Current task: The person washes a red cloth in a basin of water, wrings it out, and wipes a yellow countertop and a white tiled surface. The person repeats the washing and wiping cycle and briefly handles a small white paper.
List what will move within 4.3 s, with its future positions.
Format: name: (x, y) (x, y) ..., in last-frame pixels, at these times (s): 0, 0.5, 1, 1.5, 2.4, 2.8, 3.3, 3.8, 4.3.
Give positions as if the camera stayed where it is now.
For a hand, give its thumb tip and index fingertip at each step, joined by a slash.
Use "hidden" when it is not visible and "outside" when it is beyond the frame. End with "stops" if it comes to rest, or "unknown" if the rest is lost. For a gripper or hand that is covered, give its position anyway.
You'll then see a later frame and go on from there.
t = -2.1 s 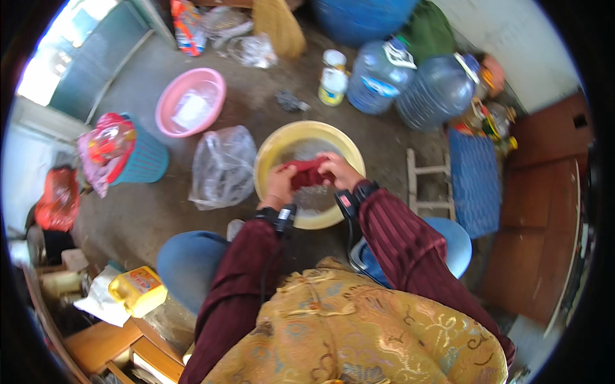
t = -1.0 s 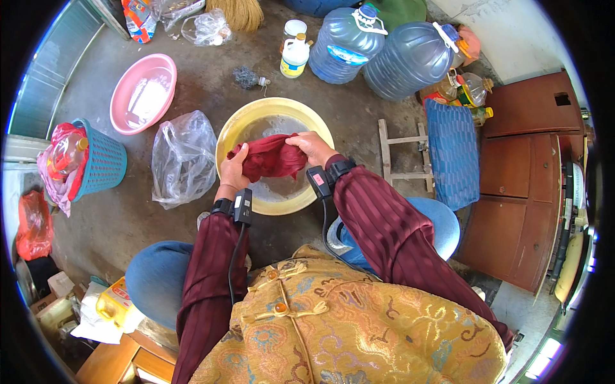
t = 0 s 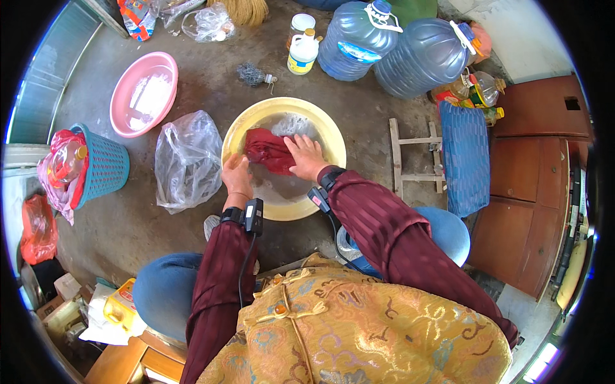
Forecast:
left hand: (247, 159)/(238, 154) (261, 164)/(265, 164) (270, 155)/(276, 150) (266, 156)/(275, 151) (269, 153)/(278, 147) (265, 159)/(272, 154) (259, 157)/(265, 159) (270, 154)/(277, 149) (258, 161)/(268, 159)
right hand: (290, 166)/(288, 138) (279, 157)/(277, 154) (271, 146)/(275, 151) (269, 155)/(274, 159) (274, 142)/(280, 148) (269, 151)/(273, 155) (284, 148)/(286, 149) (267, 148)/(273, 152) (281, 154)/(283, 154)

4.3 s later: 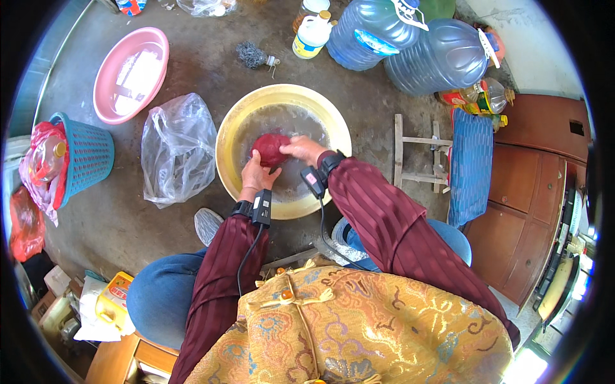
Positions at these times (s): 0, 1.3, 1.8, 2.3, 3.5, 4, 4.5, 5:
red cloth: (271, 149) (276, 142) (278, 142) (258, 138) (275, 138) (269, 135) (269, 135) hidden
left hand: (254, 150)/(264, 148) (276, 146)/(285, 139) (259, 147)/(258, 141) (266, 152)/(270, 149) (261, 147)/(272, 149) (265, 143)/(273, 143) (262, 144)/(279, 143) (256, 144)/(270, 138)
right hand: (279, 144)/(280, 143) (283, 119)/(287, 133) (312, 112)/(317, 121) (256, 153)/(261, 153) (267, 161)/(268, 162) (252, 159)/(259, 158) (251, 165)/(256, 163) (250, 148)/(255, 147)

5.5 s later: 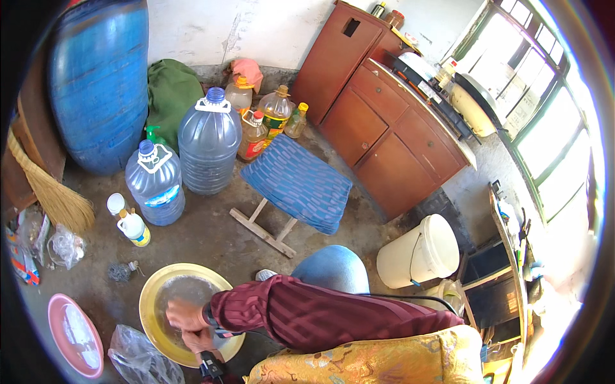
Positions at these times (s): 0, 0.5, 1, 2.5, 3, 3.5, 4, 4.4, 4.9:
red cloth: hidden hidden hidden (165, 329) (88, 202) (421, 101) (449, 79) (434, 70) (419, 41)
left hand: (181, 316)/(187, 307) (190, 326)/(195, 321) (198, 311)/(205, 309) (133, 357)/(143, 341) (50, 125)/(101, 126) (403, 64)/(384, 62) (429, 70)/(432, 81) (426, 56)/(429, 68) (375, 33)/(368, 43)
right hand: (171, 325)/(175, 321) (193, 340)/(192, 333) (189, 324)/(198, 322) (160, 300)/(160, 290) (91, 118)/(43, 191) (443, 124)/(395, 93) (456, 65)/(446, 60) (442, 71)/(427, 66) (423, 43)/(418, 39)

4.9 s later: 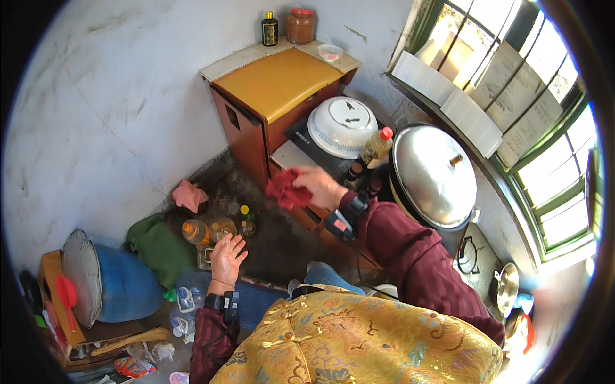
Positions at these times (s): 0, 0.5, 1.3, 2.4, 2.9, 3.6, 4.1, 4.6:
red cloth: (287, 189) (282, 85) (285, 65) (237, 63) (232, 64) (220, 67) (224, 63) (231, 67)
left hand: (226, 238)/(231, 234) (245, 153)/(237, 141) (252, 121)/(250, 106) (209, 94)/(206, 94) stops
right hand: (297, 184)/(288, 178) (282, 82)/(287, 69) (278, 80)/(276, 76) (244, 68)/(240, 65) (238, 67)/(232, 66) (217, 75)/(217, 76) (221, 72)/(219, 72) (237, 68)/(234, 69)

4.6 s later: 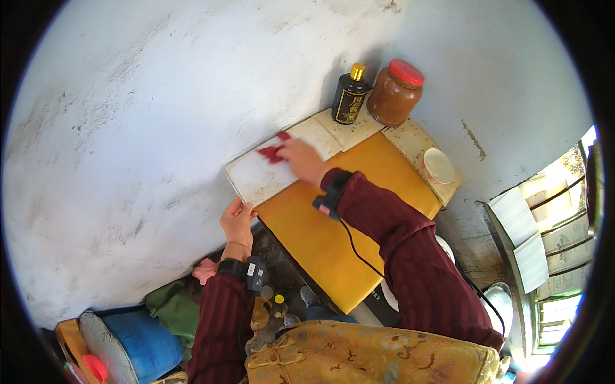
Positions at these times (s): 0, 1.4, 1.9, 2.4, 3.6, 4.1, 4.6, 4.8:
red cloth: (276, 149) (310, 148) (316, 146) (268, 150) (234, 172) (263, 176) (279, 183) (314, 161)
right hand: (287, 155)/(281, 154) (320, 158)/(310, 150) (318, 165)/(309, 157) (282, 160)/(274, 159) (240, 187)/(235, 187) (276, 187)/(263, 182) (296, 189)/(290, 187) (311, 176)/(307, 173)

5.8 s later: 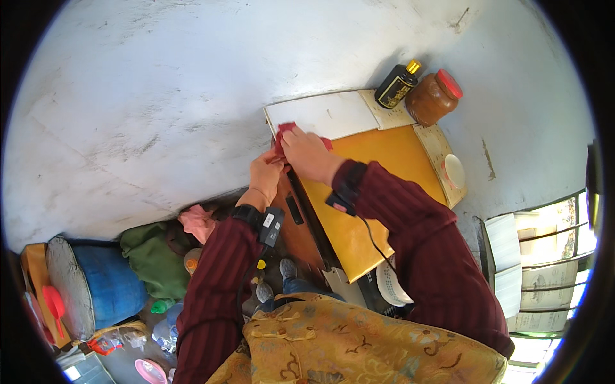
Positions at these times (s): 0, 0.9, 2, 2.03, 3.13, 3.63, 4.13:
red cloth: (288, 135) (279, 125) (322, 121) (322, 116) (291, 104) (347, 97) (333, 127)
left hand: (282, 159)/(283, 148) (186, 299)/(183, 292) (275, 148)/(276, 142) (275, 148)/(276, 141) (275, 145)/(275, 141) stops
right hand: (289, 156)/(289, 150) (284, 139)/(279, 132) (324, 108)/(313, 106) (323, 110)/(314, 106) (291, 116)/(294, 117) (345, 105)/(346, 104) (342, 129)/(339, 125)

